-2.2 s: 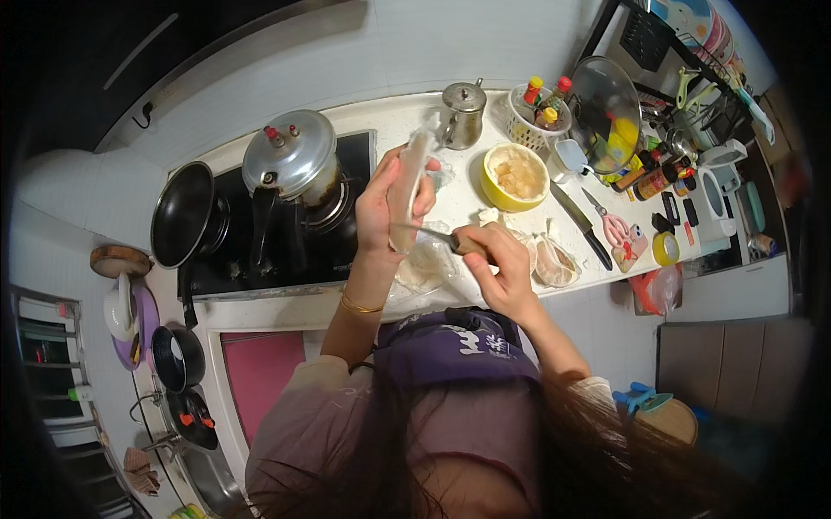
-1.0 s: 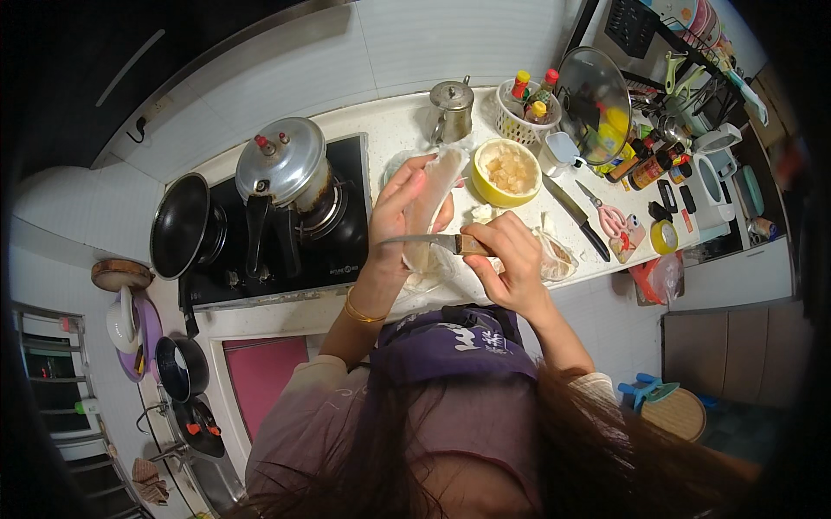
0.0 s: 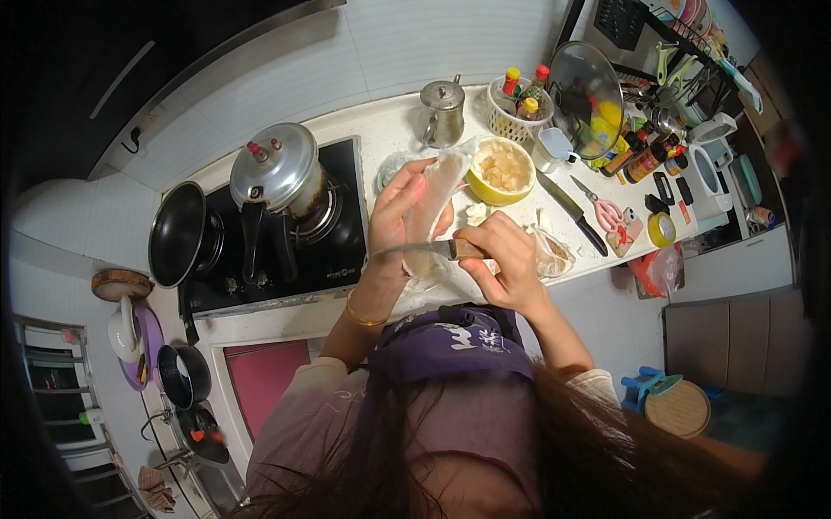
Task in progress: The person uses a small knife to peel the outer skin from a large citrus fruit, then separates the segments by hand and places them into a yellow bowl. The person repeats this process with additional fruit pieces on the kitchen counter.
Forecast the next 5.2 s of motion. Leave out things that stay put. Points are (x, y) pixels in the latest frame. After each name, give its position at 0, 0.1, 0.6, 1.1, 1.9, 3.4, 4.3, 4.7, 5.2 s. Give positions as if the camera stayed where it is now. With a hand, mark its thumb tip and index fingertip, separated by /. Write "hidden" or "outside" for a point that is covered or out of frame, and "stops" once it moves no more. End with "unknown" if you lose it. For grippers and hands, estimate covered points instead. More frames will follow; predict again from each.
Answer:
pomelo segment: (434, 210) (432, 210) (436, 210) (437, 214) (445, 212) (372, 192) (394, 194) (399, 194) (411, 206)
small wooden-handled knife: (448, 248) (453, 242) (447, 250) (466, 236) (479, 211) (446, 226) (441, 237) (448, 231) (467, 225)
left hand: (415, 176)/(442, 159) (415, 175)/(440, 159) (418, 176)/(443, 158) (421, 181)/(444, 163) (425, 182)/(438, 162) (349, 171)/(373, 154) (362, 181)/(366, 158) (374, 191)/(373, 164) (379, 197)/(378, 168)
right hand: (456, 262)/(462, 237) (461, 256)/(468, 232) (458, 263)/(465, 240) (471, 251)/(480, 230) (458, 226)/(460, 224) (455, 250)/(461, 226) (447, 264)/(460, 236) (454, 258)/(468, 233) (471, 253)/(484, 227)

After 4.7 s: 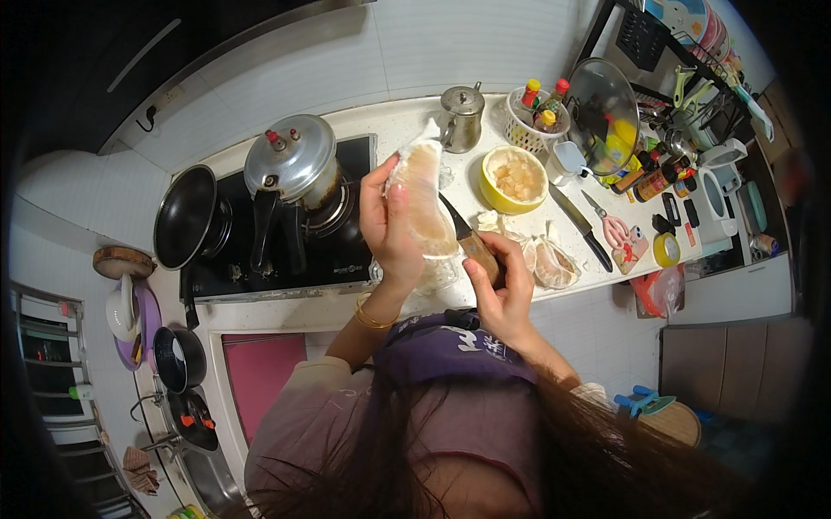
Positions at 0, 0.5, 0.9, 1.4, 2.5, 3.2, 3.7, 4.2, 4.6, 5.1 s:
pomelo segment: (419, 193) (431, 206) (432, 209) (438, 217) (438, 239) (450, 222) (430, 207) (425, 201) (428, 207) (426, 210)
small wooden-handled knife: (465, 234) (484, 229) (492, 225) (516, 229) (536, 190) (509, 179) (499, 206) (476, 249) (475, 238) (472, 236)
left hand: (396, 188)/(396, 161) (402, 194)/(401, 166) (408, 197)/(407, 168) (419, 204)/(424, 172) (428, 203)/(446, 192) (421, 192)/(474, 196) (411, 188)/(435, 176) (405, 187)/(413, 167) (409, 193)/(414, 172) (408, 201)/(409, 173)
right hand: (468, 260)/(484, 237) (486, 257)/(501, 232) (496, 254)/(507, 229) (524, 261)/(529, 235) (488, 215)/(495, 202) (494, 210)/(497, 210) (498, 240)/(494, 225) (483, 275)/(491, 254) (483, 265)/(491, 245) (482, 262)/(490, 243)

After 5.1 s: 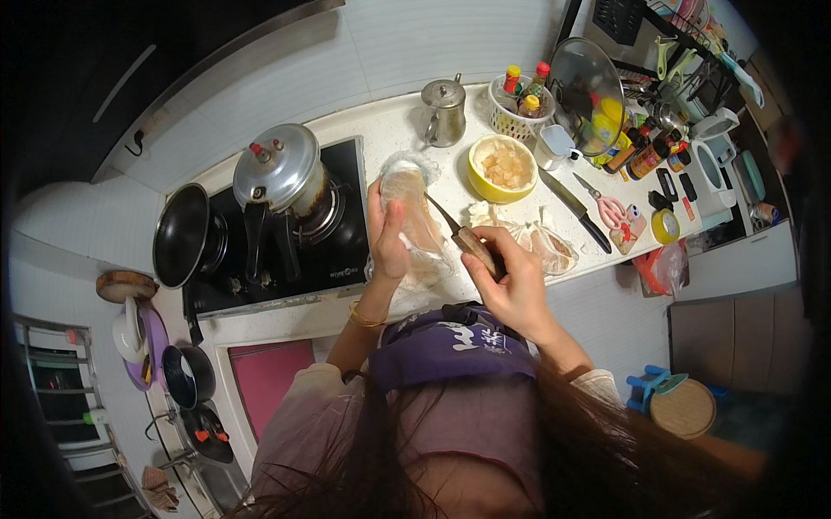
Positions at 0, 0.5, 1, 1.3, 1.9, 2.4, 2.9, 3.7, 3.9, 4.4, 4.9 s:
pomelo segment: (410, 208) (410, 214) (399, 218) (420, 221) (428, 213) (426, 230) (410, 204) (419, 205) stops
small wooden-handled knife: (457, 230) (472, 226) (487, 218) (471, 195) (454, 191) (478, 167) (467, 227) (454, 229) (452, 229) (450, 236) (453, 242)
left hand: (391, 200)/(390, 172) (390, 203)/(393, 173) (374, 197)/(393, 175) (397, 198)/(424, 182) (398, 209)/(421, 190) (410, 216)/(442, 202) (384, 194)/(399, 167) (392, 201)/(402, 169) (388, 202)/(399, 170) (372, 198)/(409, 170) (362, 197)/(418, 173)
right hand: (469, 254)/(476, 235) (488, 254)/(496, 233) (500, 251)/(501, 229) (434, 236)/(450, 221) (451, 212)/(459, 207) (475, 193)/(473, 187) (473, 247)/(482, 231) (460, 248)/(468, 230) (457, 250)/(465, 233) (461, 256)/(466, 236) (471, 261)/(473, 239)

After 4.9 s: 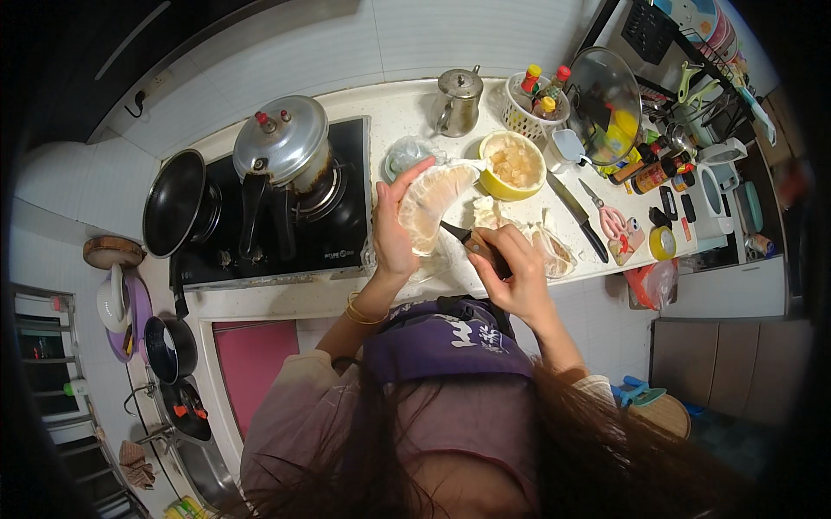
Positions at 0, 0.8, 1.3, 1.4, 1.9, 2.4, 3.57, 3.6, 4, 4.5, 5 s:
pomelo segment: (431, 199) (443, 210) (442, 203) (443, 203) (430, 191) (416, 183) (436, 211) (438, 208) (420, 216) (417, 205) (421, 207)
small wooden-handled knife: (462, 236) (466, 250) (469, 259) (469, 259) (469, 258) (465, 257) (467, 192) (469, 189) (447, 226) (477, 234) (470, 232)
left hand: (374, 180)/(433, 161) (417, 177)/(453, 172) (428, 184)/(448, 168) (428, 184)/(448, 167) (403, 172)/(426, 152) (385, 171)/(402, 147) (411, 193)/(433, 178) (411, 193)/(432, 178) (424, 195)/(456, 228) (397, 182)/(415, 166) (400, 189)/(415, 164)
right hand: (479, 257)/(483, 235) (485, 268)/(486, 247) (491, 275)/(490, 256) (491, 275)/(490, 255) (488, 277)/(487, 257) (482, 278)/(483, 258) (451, 213)/(459, 217) (453, 211)/(462, 217) (458, 232)/(458, 217) (481, 244)/(482, 249) (473, 244)/(472, 251)

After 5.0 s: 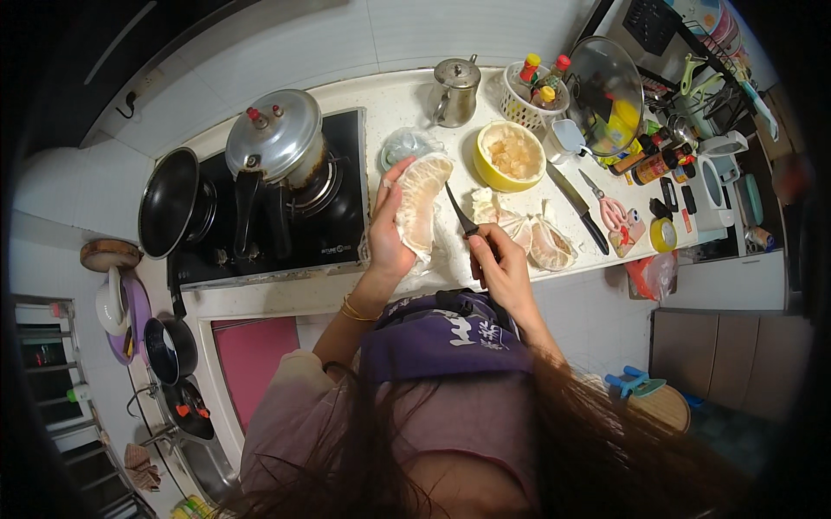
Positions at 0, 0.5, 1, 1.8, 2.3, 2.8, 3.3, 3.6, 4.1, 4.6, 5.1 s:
pomelo segment: (418, 202) (423, 204) (427, 208) (432, 209) (433, 211) (435, 212) (430, 209) (430, 209) (431, 207) (427, 202) (424, 203)
small wooden-handled knife: (469, 227) (459, 227) (459, 229) (459, 232) (463, 235) (465, 246) (459, 242) (456, 242) (463, 247) (461, 250) (458, 260)
left hand: (396, 184)/(411, 157) (401, 189)/(409, 160) (406, 193)/(413, 163) (401, 192)/(417, 166) stops
right hand: (473, 239)/(471, 246) (465, 239)/(466, 245) (462, 242)/(467, 246) (462, 245)/(467, 247) (468, 247)/(473, 248) (472, 248)/(471, 260) (463, 255)/(468, 257) (460, 254)/(467, 258) (468, 258)/(475, 259) (464, 261)/(469, 263) (463, 272)/(470, 273)

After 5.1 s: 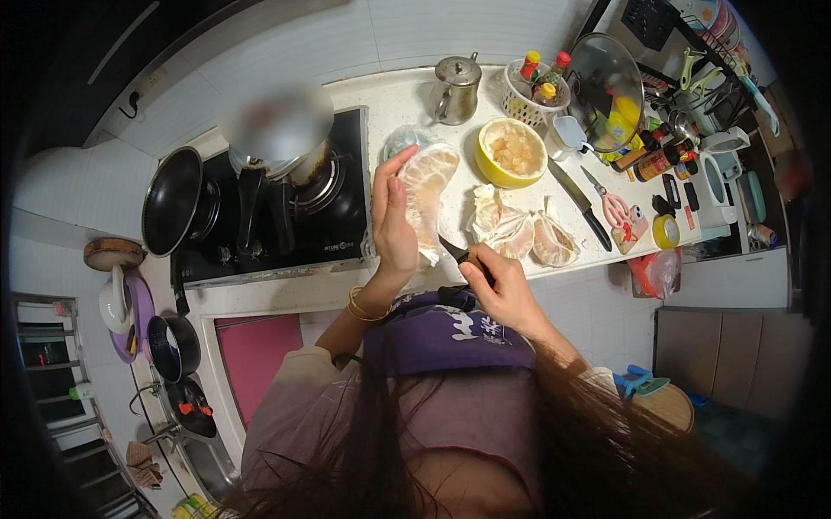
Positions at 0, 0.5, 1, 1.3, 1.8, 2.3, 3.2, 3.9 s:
pomelo segment: (425, 197) (424, 196) (426, 196) (425, 199) (421, 191) (430, 210) (420, 227) (424, 230)
small wooden-handled knife: (460, 254) (457, 257) (458, 256) (455, 259) (485, 231) (486, 188) (465, 174) (456, 182)
left hand: (391, 177)/(409, 151) (390, 175)/(408, 150) (383, 176)/(412, 147) (379, 175)/(417, 150) (392, 162)/(426, 155) (416, 177)/(450, 168) (403, 200)/(437, 197) (406, 200)/(427, 192)
right hand: (465, 266)/(471, 267) (460, 268)/(469, 269) (461, 267)/(470, 270) (459, 271)/(468, 272) (481, 245)/(483, 255) (456, 204)/(457, 209) (440, 195)/(439, 196) (442, 202)/(444, 207)

